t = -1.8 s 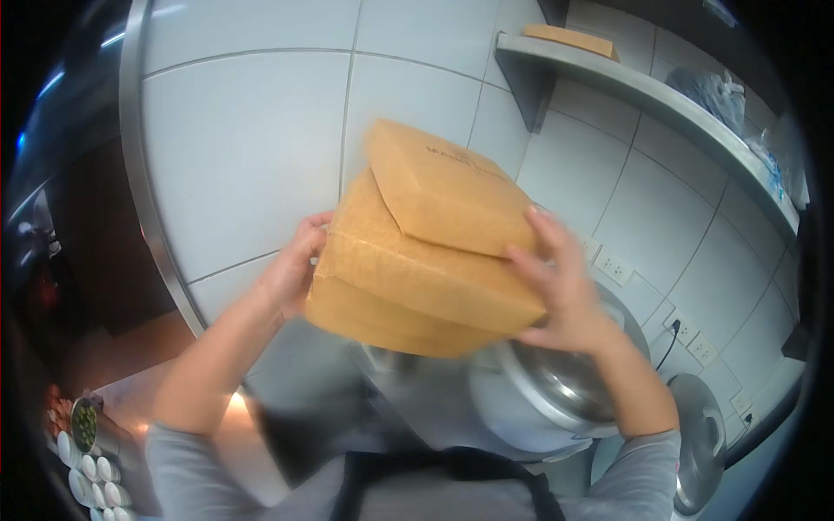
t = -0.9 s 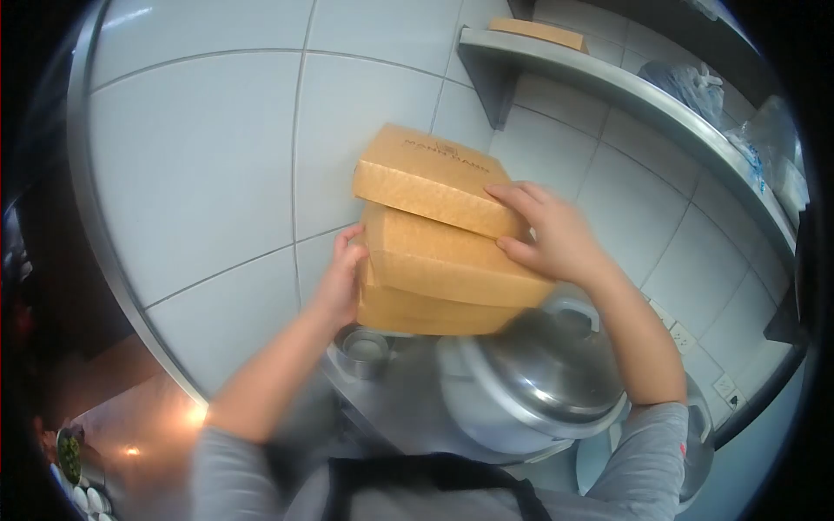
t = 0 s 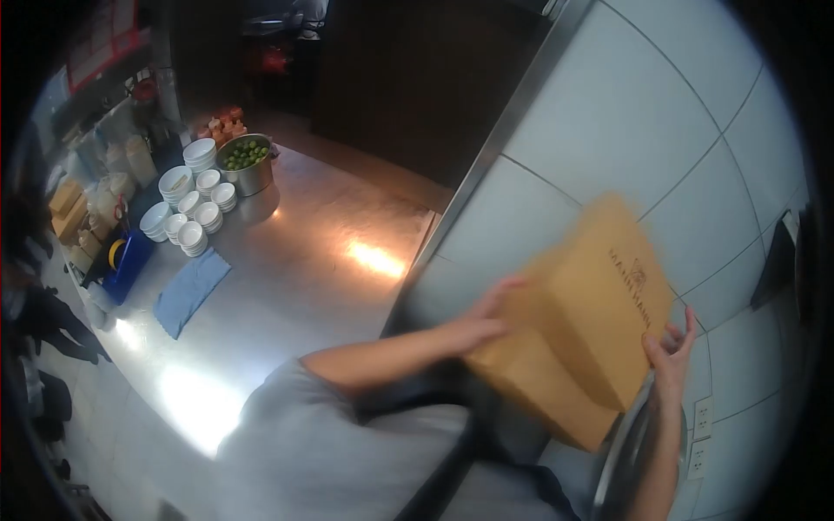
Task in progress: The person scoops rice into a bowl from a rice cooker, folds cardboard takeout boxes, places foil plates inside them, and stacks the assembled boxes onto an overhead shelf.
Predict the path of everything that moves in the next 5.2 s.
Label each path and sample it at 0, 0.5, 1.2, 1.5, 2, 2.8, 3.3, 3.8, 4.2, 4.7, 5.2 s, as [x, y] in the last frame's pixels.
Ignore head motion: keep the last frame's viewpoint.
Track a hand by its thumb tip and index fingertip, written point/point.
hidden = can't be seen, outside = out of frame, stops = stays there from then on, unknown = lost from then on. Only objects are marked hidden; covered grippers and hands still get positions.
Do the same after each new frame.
pair of brown cardboard takeout boxes: [599, 313] [554, 349] [636, 340] [701, 316] hidden hidden hidden hidden hidden hidden hidden
pair of brown cardboard takeout boxes: [534, 378] [502, 403] [571, 383] [633, 363] [763, 305] [764, 300] [738, 310] [730, 293] stops
left hand: [508, 333]/[527, 281] [469, 353]/[487, 298] [578, 326]/[586, 289] [651, 298]/[648, 272] [778, 232]/[775, 236] [778, 227]/[778, 246] [719, 242]/[721, 250] [703, 236]/[707, 239] [700, 241]/[704, 243] stops
right hand: [650, 339]/[674, 315] [597, 407]/[607, 372] [619, 425]/[652, 372] [682, 398]/[719, 352] unknown

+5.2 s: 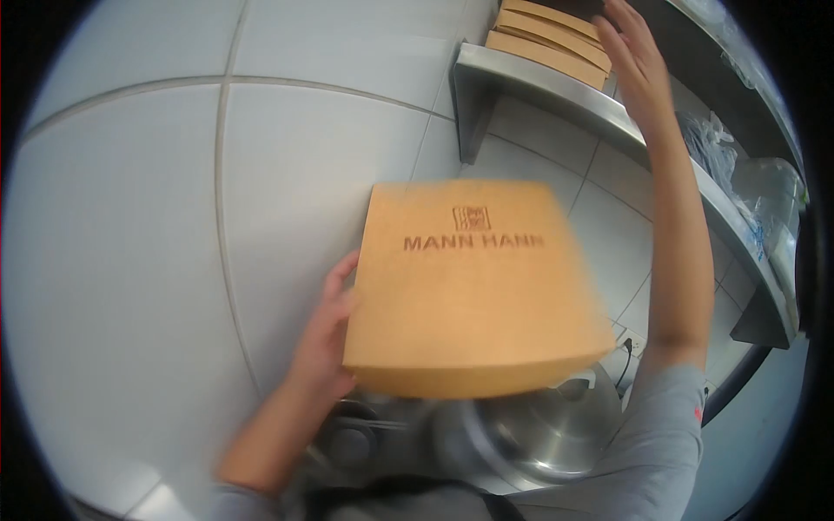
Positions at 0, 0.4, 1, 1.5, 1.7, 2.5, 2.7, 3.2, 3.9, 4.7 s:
pair of brown cardboard takeout boxes: [469, 287] [596, 171] outside [571, 16] [582, 30] [569, 21] hidden hidden hidden hidden
left hand: [354, 292]/[363, 254] [407, 193]/[428, 134] [279, 462]/[272, 348] [298, 396]/[306, 361] [295, 388]/[298, 350] [358, 518]/[329, 468] outside outside unknown
right hand: [596, 44]/outside [659, 206]/[661, 163] [589, 6]/outside [558, 34]/[555, 9] [601, 54]/[604, 27] [667, 124]/[679, 125] [668, 153]/[676, 161] [688, 201]/[682, 174] unknown

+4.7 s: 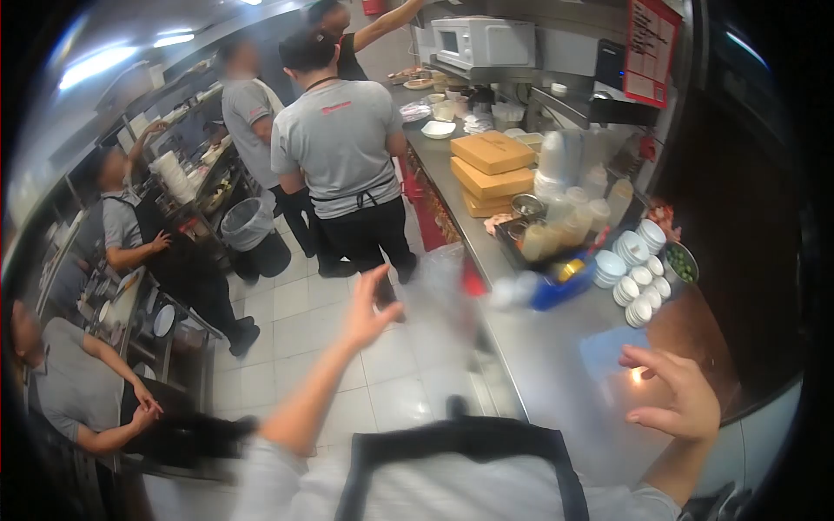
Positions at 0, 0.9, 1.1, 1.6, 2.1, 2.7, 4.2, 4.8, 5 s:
pair of brown cardboard takeout boxes: [493, 155] [493, 155] [489, 148] [492, 158] [484, 171] [463, 177] [456, 182] [452, 179] [450, 177]
stack of brown cardboard takeout boxes: [490, 191] [490, 191] [485, 189] [475, 191] [470, 214] [456, 223] [447, 229] [435, 228] [428, 228]
left hand: [401, 307]/[387, 265] [460, 125]/[448, 120] [472, 124]/[461, 121] [478, 141]/[480, 138] [460, 156]/[466, 166] [426, 170]/[439, 186] [421, 169]/[432, 178] [425, 167]/[434, 171] [425, 165]/[435, 168]
right hand: [627, 427]/[631, 353] [499, 151]/[515, 154] [507, 153]/[528, 159] [488, 167]/[516, 164] [489, 179]/[494, 184] [486, 180]/[493, 194] [483, 184]/[478, 189] [458, 185]/[477, 186] [453, 184]/[477, 182]

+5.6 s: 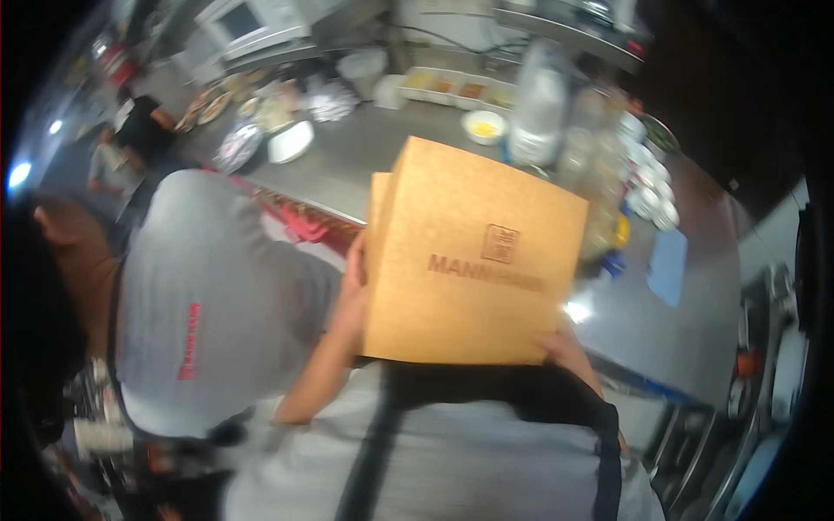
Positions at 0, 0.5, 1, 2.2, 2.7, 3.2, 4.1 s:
pair of brown cardboard takeout boxes: [472, 257] [654, 433] [764, 422] hidden hidden hidden hidden
stack of brown cardboard takeout boxes: [379, 215] [654, 375] [766, 320] hidden hidden hidden hidden
left hand: [394, 270]/[377, 233] [634, 403]/[636, 340] [741, 354]/[743, 298] unknown
right hand: [534, 339]/[537, 286] [640, 489]/[644, 460] [735, 456]/[744, 457] unknown

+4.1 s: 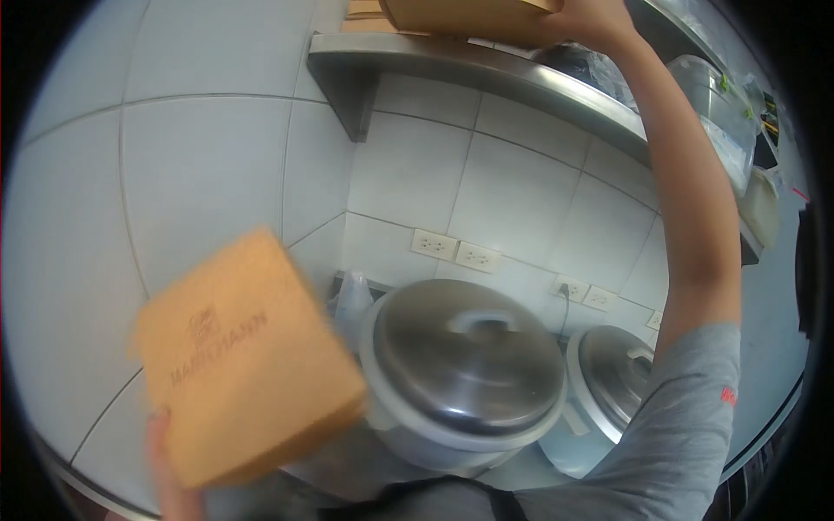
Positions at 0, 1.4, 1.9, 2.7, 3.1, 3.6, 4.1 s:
stack of brown cardboard takeout boxes: [248, 358] [304, 347] [304, 332] [309, 330] [328, 293] [337, 216] [385, 190]
plastic bag with dark contents: [589, 68] [555, 52] [579, 65] [619, 72] [597, 70] stops
left hand: [157, 406]/[182, 385] [221, 383]/[251, 378] [218, 378]/[246, 375] [236, 363]/[257, 367] [239, 319]/[259, 318] [258, 249]/[255, 226] [281, 206]/[277, 190]
right hand: [549, 19]/outside [538, 61]/[521, 41] [600, 67]/[597, 65] [541, 73]/[549, 70] [500, 45]/[501, 6] [455, 276]/[393, 202] [491, 207]/[473, 127]

